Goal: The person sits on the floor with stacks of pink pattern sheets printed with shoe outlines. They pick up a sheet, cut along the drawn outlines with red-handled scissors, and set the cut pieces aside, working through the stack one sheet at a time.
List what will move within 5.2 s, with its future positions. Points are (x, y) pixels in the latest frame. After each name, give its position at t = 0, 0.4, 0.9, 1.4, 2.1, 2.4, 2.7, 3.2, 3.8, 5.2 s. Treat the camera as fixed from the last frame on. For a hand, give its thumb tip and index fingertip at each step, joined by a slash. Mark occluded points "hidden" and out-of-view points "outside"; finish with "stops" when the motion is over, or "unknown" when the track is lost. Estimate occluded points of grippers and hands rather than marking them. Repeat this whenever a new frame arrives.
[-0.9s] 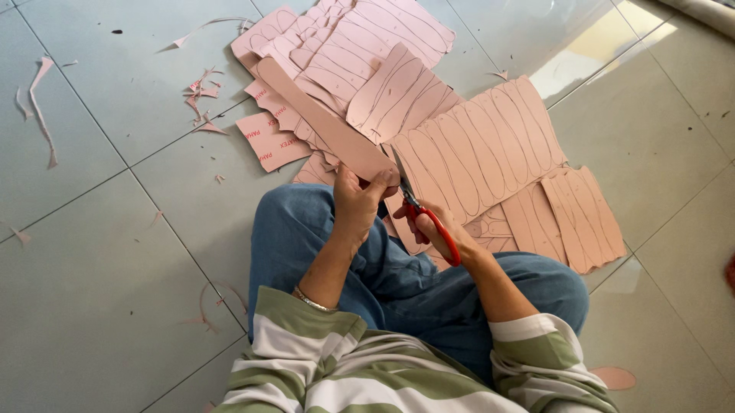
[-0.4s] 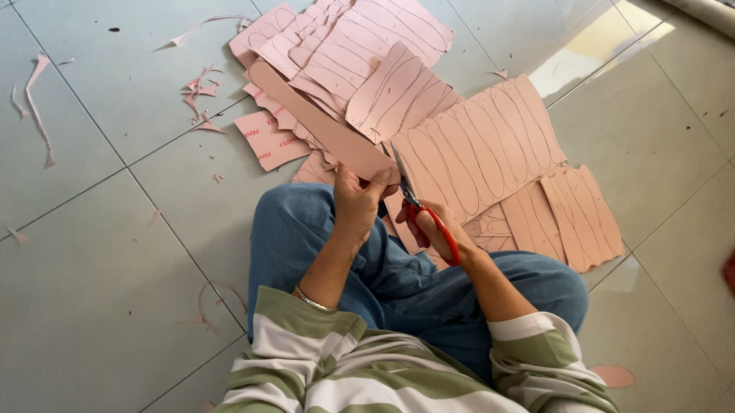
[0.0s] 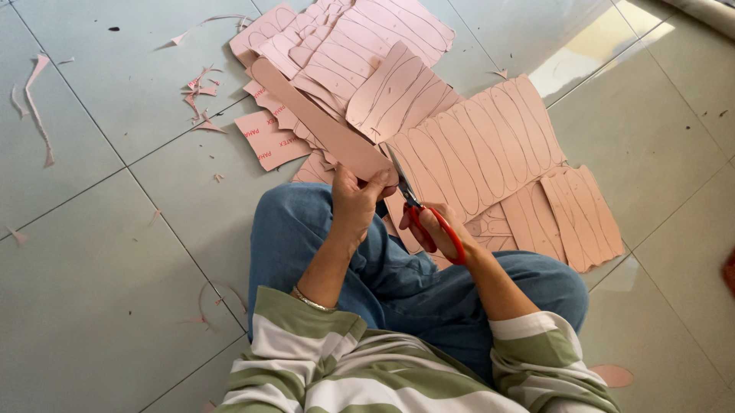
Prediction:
red-handled scissors: (416, 209) (416, 208) (447, 187) (418, 195) (414, 197) (413, 198) (414, 198) (419, 200) (462, 166) (474, 162)
long pink pattern cutout: (325, 124) (325, 124) (347, 187) (332, 206) (337, 214) (335, 215) (338, 217) (331, 212) (414, 173) (415, 202)
left hand: (384, 170)/(372, 159) (383, 172)/(371, 160) (410, 191)/(407, 184) (386, 172)/(375, 153) (388, 174)/(374, 159) (388, 175)/(374, 161) (389, 176)/(374, 161) (386, 173)/(371, 158) (398, 218)/(409, 194) (415, 211)/(423, 202)
right hand: (424, 207)/(408, 228) (422, 204)/(415, 233) (425, 195)/(421, 201) (423, 199)/(396, 206) (428, 201)/(394, 214) (426, 204)/(396, 214) (431, 199)/(398, 217) (439, 196)/(411, 229) (438, 180)/(429, 174) (469, 161)/(443, 170)

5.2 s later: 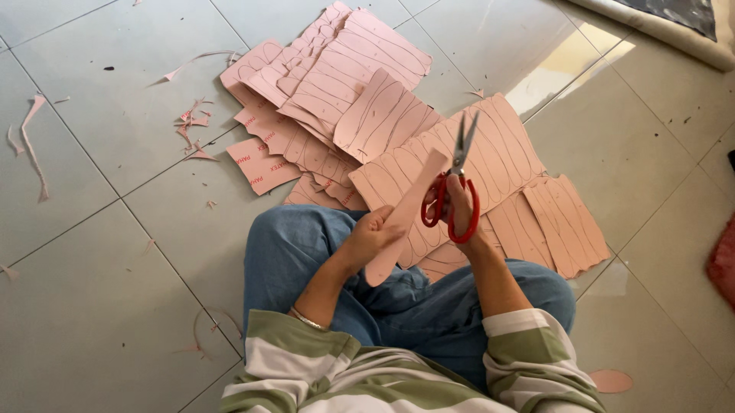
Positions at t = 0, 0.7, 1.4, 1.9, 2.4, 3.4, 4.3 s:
red-handled scissors: (457, 177) (420, 199) (413, 206) (414, 205) (423, 207) (427, 194) (400, 218)
long pink pattern cutout: (404, 218) (373, 231) (381, 236) (386, 241) (380, 242) (330, 190) (306, 186)
left hand: (404, 227)/(412, 217) (382, 197)/(385, 202) (387, 202)/(391, 205) (392, 203)/(396, 208) (388, 204)/(392, 207) (390, 200)/(398, 198) (376, 191)/(374, 186)
right hand: (453, 176)/(428, 186) (425, 204)/(403, 210) (421, 213)/(399, 220) (425, 208)/(403, 225) (432, 201)/(414, 229) (414, 207)/(406, 210) (405, 236)/(388, 227)

